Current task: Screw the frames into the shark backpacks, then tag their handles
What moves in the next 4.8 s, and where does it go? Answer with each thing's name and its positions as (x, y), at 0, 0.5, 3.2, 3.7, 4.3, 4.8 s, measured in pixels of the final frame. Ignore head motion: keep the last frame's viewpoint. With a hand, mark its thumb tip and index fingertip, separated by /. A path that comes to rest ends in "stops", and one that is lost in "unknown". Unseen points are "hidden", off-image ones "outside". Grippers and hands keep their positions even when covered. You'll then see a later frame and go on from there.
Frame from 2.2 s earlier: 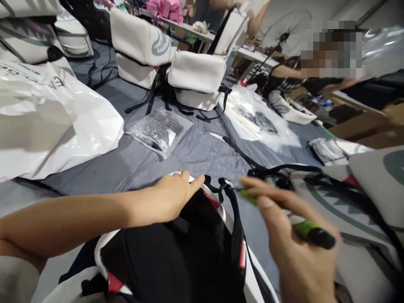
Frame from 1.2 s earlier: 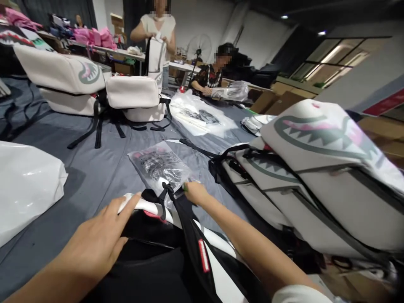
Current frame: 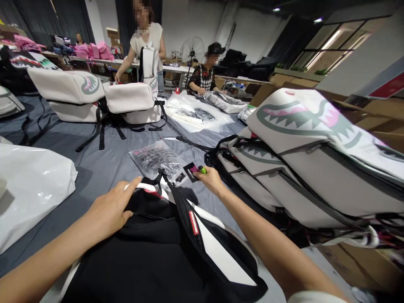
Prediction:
white shark backpack with black back: (161, 252) (167, 261) (115, 77) stops
white shark backpack with black back: (322, 147) (322, 147) (330, 147) (378, 137) (151, 254) (119, 283)
green electric screwdriver: (203, 170) (174, 213) (277, 128) outside (267, 191) (140, 265)
black and pink hang tag: (191, 172) (151, 203) hidden hidden hidden hidden
left hand: (128, 206)/(140, 178) (126, 214)/(140, 180) unknown
right hand: (195, 171)/(196, 175) (160, 207)/(152, 208) (277, 124)/(281, 109) outside (256, 204)/(248, 215) (125, 258)/(131, 222)

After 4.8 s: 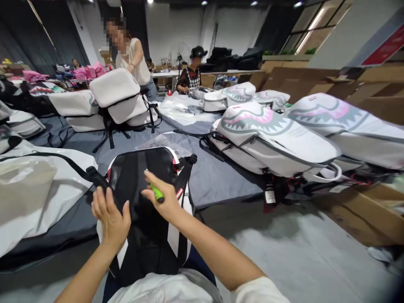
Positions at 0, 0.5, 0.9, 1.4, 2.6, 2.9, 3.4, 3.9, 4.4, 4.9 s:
white shark backpack with black back: (145, 210) (148, 195) (150, 187) (145, 187) (144, 187) (146, 188) (143, 181) (167, 217) (170, 207) (167, 201)
green electric screwdriver: (157, 193) (192, 197) (199, 188) (190, 182) (191, 180) (189, 183) (187, 198) (192, 202) (186, 194) (190, 176)
left hand: (127, 199)/(108, 185) (184, 187)/(176, 183) (173, 177)/(167, 167) (171, 185)/(169, 181) (172, 186)/(169, 181) (171, 185)/(169, 180) (170, 176)/(162, 169) (162, 175)/(164, 170) (169, 182)/(176, 152) (170, 174)/(176, 153)
right hand: (147, 187)/(147, 171) (183, 192)/(185, 185) (185, 183)/(187, 181) (178, 179)/(180, 183) (178, 179)/(179, 183) (178, 179)/(179, 184) (175, 189)/(176, 175) (178, 190)/(171, 183) (174, 193)/(171, 181) (178, 177)/(179, 177)

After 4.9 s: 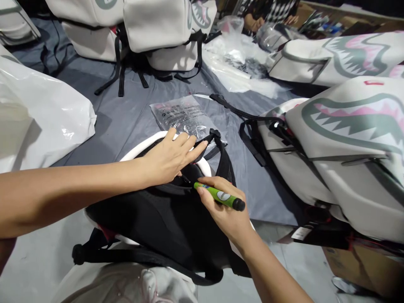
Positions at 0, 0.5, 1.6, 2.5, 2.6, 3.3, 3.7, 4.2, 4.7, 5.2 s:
white shark backpack with black back: (167, 210) (166, 205) (161, 202) (163, 203) (163, 206) (172, 214) (180, 222) (175, 217) (167, 212) (166, 213)
green electric screwdriver: (219, 195) (202, 190) (199, 188) (200, 186) (202, 185) (186, 184) (190, 185) (175, 178) (178, 178) (179, 179)
left hand: (184, 169)/(206, 141) (185, 159)/(199, 141) (184, 160)/(199, 145) (184, 160)/(194, 143) (183, 160)/(194, 144) (156, 170)/(190, 134) (151, 157)/(183, 127) (154, 156)/(177, 125) stops
right hand: (198, 186)/(198, 184) (192, 189)/(185, 179) (190, 186)/(178, 179) (189, 186)/(177, 178) (190, 186)/(177, 178) (179, 183)/(171, 173) (181, 183)/(174, 172) (167, 175)/(164, 165) (165, 173)/(163, 165) (166, 171)/(164, 165)

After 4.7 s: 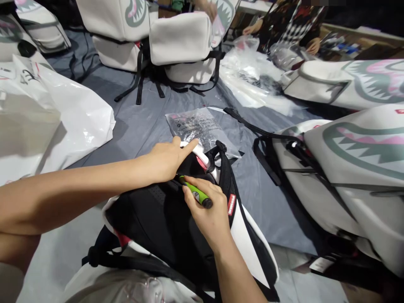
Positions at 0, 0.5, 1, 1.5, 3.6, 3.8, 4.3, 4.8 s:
white shark backpack with black back: (183, 227) (184, 230) (181, 229) (181, 231) (181, 211) (178, 210) (174, 211) (169, 216)
green electric screwdriver: (198, 194) (198, 194) (193, 192) (197, 194) hidden (222, 153) (241, 154) (272, 240)
black and pink hang tag: hidden hidden hidden hidden hidden hidden (230, 152) (230, 194)
left hand: (173, 167)/(196, 141) (172, 164)/(195, 141) (172, 164)/(194, 141) (171, 165)/(195, 141) (167, 163)/(191, 142) (167, 163)/(190, 142) (168, 163)/(190, 141) (234, 194)/(230, 175)

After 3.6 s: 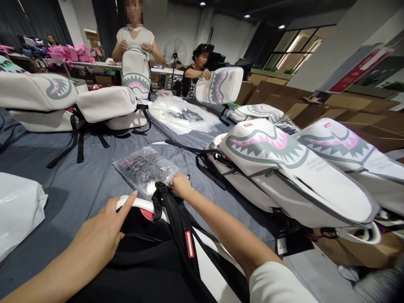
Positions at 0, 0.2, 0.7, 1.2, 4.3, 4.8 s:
white shark backpack with black back: (161, 265) (158, 267) (154, 273) (143, 299) (65, 83) (65, 83)
white shark backpack with black back: (294, 173) (294, 173) (294, 173) (294, 173) (281, 160) (328, 176)
green electric screwdriver: hidden (174, 183) (185, 180) (193, 299) (286, 176) hidden
black and pink hang tag: hidden hidden (177, 182) (156, 257) hidden hidden
left hand: (114, 227)/(134, 193) (114, 227)/(133, 193) (115, 227)/(132, 192) (159, 256)/(159, 228) unknown

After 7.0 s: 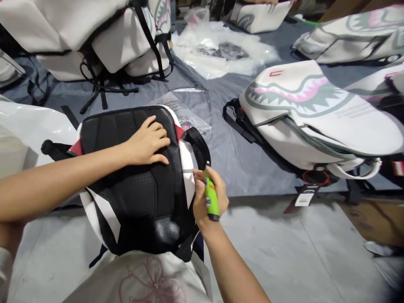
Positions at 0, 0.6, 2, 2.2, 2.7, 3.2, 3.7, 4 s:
white shark backpack with black back: (139, 181) (130, 177) (130, 173) (138, 175) (139, 186) (141, 236) (161, 219) (162, 220)
green electric screwdriver: (211, 197) (192, 163) (191, 158) (193, 159) (188, 169) (197, 226) (183, 215) (199, 186)
left hand: (168, 157)/(165, 143) (171, 166)/(165, 161) (168, 163)/(164, 160) (168, 163)/(164, 160) (162, 160)/(164, 147) (164, 207)/(160, 193) (165, 162)/(174, 131) (164, 176)/(185, 131)
right hand: (196, 179)/(197, 168) (176, 157)/(175, 162) (174, 155)/(173, 161) (173, 156)/(173, 160) (170, 163)/(177, 156) (163, 204)/(165, 192) (166, 208)/(160, 191) (181, 178)/(182, 170)

